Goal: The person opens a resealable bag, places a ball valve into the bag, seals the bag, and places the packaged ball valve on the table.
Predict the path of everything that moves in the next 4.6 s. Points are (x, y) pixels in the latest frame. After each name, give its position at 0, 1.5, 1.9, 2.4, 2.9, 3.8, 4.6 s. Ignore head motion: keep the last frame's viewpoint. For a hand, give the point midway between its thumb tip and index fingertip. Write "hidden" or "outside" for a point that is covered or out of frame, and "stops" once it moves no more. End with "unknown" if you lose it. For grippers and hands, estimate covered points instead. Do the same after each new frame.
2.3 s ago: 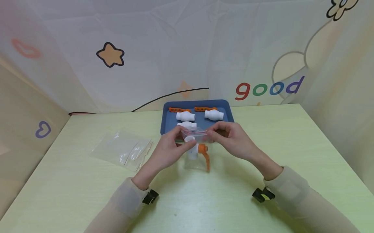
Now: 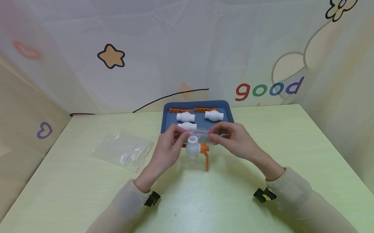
left hand: (190, 133) (194, 138) (195, 138) (197, 139) stops
right hand: (210, 135) (208, 137) (208, 138) (208, 140) (204, 141) (204, 141) (208, 141)

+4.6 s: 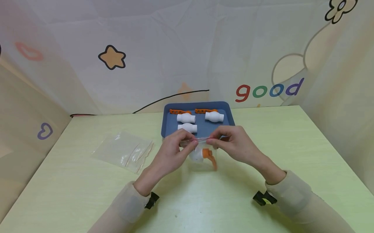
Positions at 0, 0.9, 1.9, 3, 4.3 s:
clear zip bag containing a white and orange ball valve: (202, 154) (204, 160) (201, 147) (204, 144) (225, 141)
left hand: (198, 142) (198, 143) (191, 136) (195, 136) (195, 143)
right hand: (209, 142) (207, 139) (205, 142) (206, 144) (226, 142)

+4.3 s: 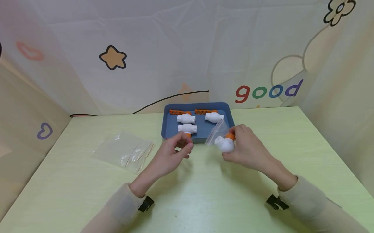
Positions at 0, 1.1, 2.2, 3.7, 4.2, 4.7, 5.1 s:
clear zip bag containing a white and orange ball valve: (225, 142) (258, 131) (274, 129) (285, 130) stops
left hand: (195, 143) (190, 153) (188, 157) (184, 157) (182, 155) (176, 150) (166, 143)
right hand: (226, 142) (255, 134) (271, 134) (265, 127) (250, 135) (243, 141) (242, 144)

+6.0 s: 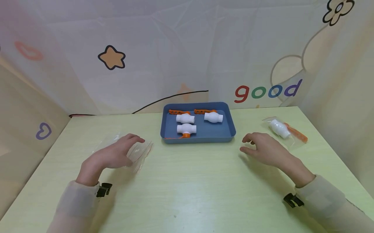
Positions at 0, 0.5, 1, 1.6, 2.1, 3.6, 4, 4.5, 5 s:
clear resealable bag: (131, 152) (134, 154) (136, 157) (137, 157) (138, 153) (164, 154) (174, 157) (180, 158) (186, 159)
stack of clear resealable bags: (108, 142) (112, 142) (139, 163) (139, 162) (138, 170) (117, 157) stops
left hand: (142, 149) (140, 153) (146, 153) (146, 151) (151, 148) (173, 150) (180, 153) (187, 157) (191, 156)
right hand: (240, 145) (240, 145) (239, 145) (239, 146) (237, 146) (219, 149) (208, 156) (200, 159) (201, 159)

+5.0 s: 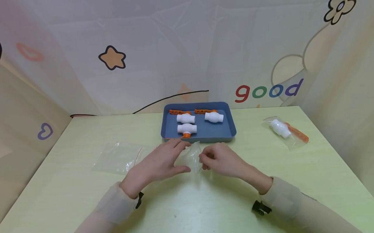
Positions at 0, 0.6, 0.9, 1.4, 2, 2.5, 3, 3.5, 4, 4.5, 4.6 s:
left hand: (192, 156) (188, 152) (188, 152) (188, 152) (188, 153) (184, 155) (184, 155) (190, 152) stops
right hand: (201, 159) (204, 152) (204, 149) (201, 148) (199, 148) (199, 151) (199, 153) (198, 152) (202, 142) (201, 132) (200, 131)

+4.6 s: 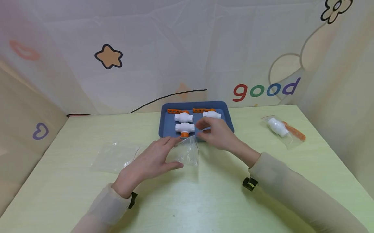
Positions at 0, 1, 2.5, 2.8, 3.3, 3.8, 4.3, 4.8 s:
clear resealable bag: (183, 153) (184, 155) (183, 155) (183, 154) (181, 151) (177, 147) stops
white ball valve with orange handle: (185, 129) (185, 128) (187, 125) (194, 121) (203, 119) (212, 118) (214, 119) (210, 125)
left hand: (185, 151) (185, 153) (185, 152) (185, 151) (183, 149) (179, 145) stops
right hand: (198, 130) (194, 127) (194, 121) (201, 118) (211, 116) (220, 114) (223, 116) (218, 121)

